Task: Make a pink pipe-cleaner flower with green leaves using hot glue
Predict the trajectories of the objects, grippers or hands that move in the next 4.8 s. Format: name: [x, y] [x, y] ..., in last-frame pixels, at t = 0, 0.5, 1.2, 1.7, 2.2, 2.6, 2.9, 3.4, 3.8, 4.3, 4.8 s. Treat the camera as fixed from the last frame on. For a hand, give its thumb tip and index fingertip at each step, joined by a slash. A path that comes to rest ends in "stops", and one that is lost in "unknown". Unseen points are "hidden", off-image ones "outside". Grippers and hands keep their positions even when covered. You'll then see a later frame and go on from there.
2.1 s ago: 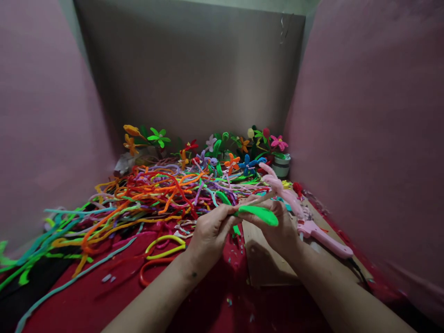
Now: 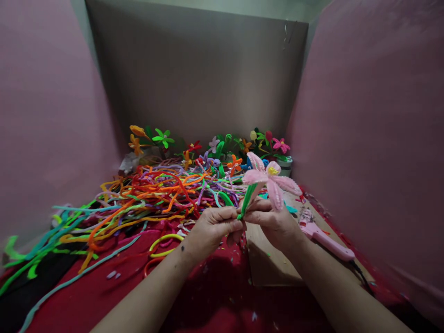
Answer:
pink pipe-cleaner flower with green leaf: [258, 188] [262, 196] [249, 183] [254, 184] [264, 187] [258, 187] [255, 184] [261, 190] [253, 184] stops
left hand: [243, 225]/[239, 239] [243, 236]/[242, 248] [238, 212]/[237, 222] [243, 217]/[241, 227] [247, 222]/[247, 224] [238, 213]/[238, 225] [239, 211]/[237, 223] [239, 225]/[240, 235] [242, 216]/[243, 218] [241, 214]/[237, 226] [241, 212]/[240, 227]
right hand: [244, 218]/[240, 210] [243, 228]/[245, 220] [242, 210]/[242, 208] [245, 211]/[242, 205] [245, 209]/[246, 212] [241, 210]/[235, 209] [242, 212]/[240, 208] [243, 224]/[242, 220] [243, 211]/[241, 207] [244, 208]/[237, 202] [243, 210]/[240, 204]

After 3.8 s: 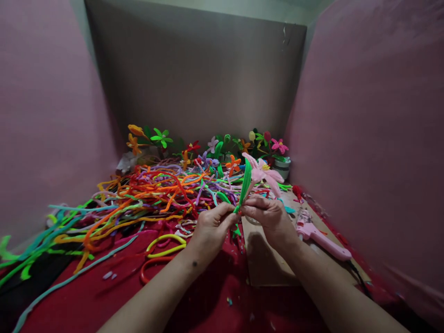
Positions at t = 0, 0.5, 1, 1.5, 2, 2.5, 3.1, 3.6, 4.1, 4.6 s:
left hand: [240, 216]/[242, 218] [239, 214]/[235, 226] [240, 212]/[238, 227] [237, 210]/[234, 220] [234, 212]/[237, 220] [233, 209]/[236, 218] [240, 214]/[241, 218] [236, 213]/[235, 221] [240, 214]/[242, 217] [239, 212]/[236, 224]

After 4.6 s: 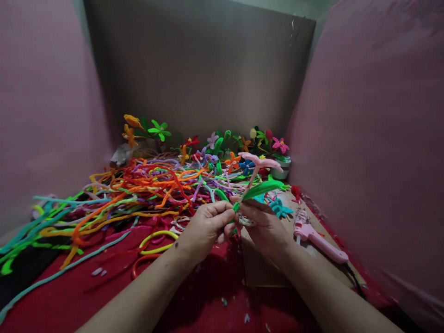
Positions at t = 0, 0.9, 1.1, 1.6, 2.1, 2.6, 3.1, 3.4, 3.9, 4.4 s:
right hand: [240, 207]/[237, 204] [237, 209]/[236, 208] [238, 207]/[236, 210] [240, 207]/[241, 210] [238, 206]/[235, 212] [237, 211]/[237, 210] [238, 209]/[238, 212] [241, 207]/[240, 219] [239, 210]/[237, 202] [240, 209]/[240, 206]

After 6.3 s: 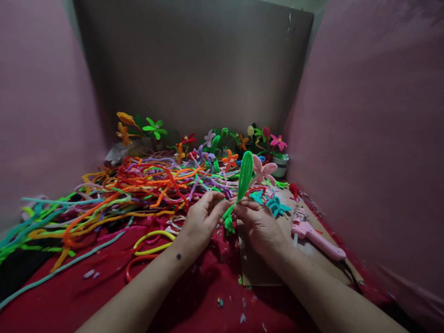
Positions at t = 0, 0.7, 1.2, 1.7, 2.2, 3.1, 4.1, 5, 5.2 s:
left hand: [229, 203]/[227, 202] [222, 217]/[230, 220] [234, 211]/[234, 218] [228, 218]/[230, 234] [223, 217]/[225, 224] [228, 218]/[230, 220] [233, 219]/[234, 218] [235, 213]/[236, 223] [234, 216]/[234, 218]
right hand: [234, 208]/[236, 205] [232, 205]/[232, 215] [234, 208]/[230, 209] [235, 217]/[230, 211] [232, 207]/[227, 208] [233, 207]/[231, 208] [233, 207]/[234, 207] [236, 205]/[231, 211] [236, 202]/[233, 211]

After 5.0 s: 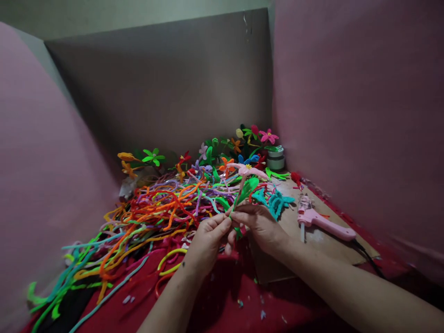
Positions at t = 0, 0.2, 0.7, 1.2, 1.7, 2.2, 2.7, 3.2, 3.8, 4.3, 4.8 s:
pink pipe-cleaner flower with green leaf: [242, 185] [244, 187] [238, 173] [240, 181] [245, 183] [232, 188] [223, 202] [223, 201] [225, 200] [243, 184] [248, 187]
left hand: [233, 221]/[237, 230] [235, 223]/[236, 224] [231, 203]/[229, 213] [230, 215]/[234, 222] [223, 207]/[230, 216] [227, 214]/[224, 207] [230, 217]/[226, 219] [227, 217]/[224, 217] [226, 227]/[231, 214] [240, 227]/[240, 224] [232, 226]/[238, 227]
right hand: [232, 213]/[230, 220] [233, 211]/[232, 219] [230, 203]/[229, 209] [232, 209]/[231, 215] [236, 208]/[235, 213] [229, 220]/[227, 222] [226, 226]/[223, 237] [225, 225]/[227, 238] [227, 225]/[232, 235] [235, 212]/[239, 213] [234, 213]/[240, 220]

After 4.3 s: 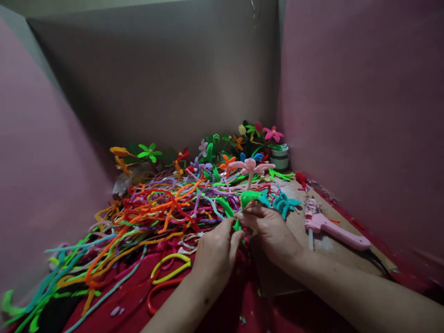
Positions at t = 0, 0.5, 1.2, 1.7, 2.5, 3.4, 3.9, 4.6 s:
left hand: [243, 233]/[243, 229] [235, 231]/[241, 232] [234, 221]/[235, 231] [233, 226]/[236, 235] [235, 229]/[238, 236] [234, 227]/[239, 237] [236, 232]/[241, 227] [233, 221]/[234, 230]
right hand: [239, 217]/[244, 218] [238, 218]/[245, 226] [235, 221]/[234, 229] [236, 220]/[235, 238] [236, 217]/[237, 230] [237, 224]/[236, 221] [237, 219]/[237, 215] [238, 218]/[236, 224]

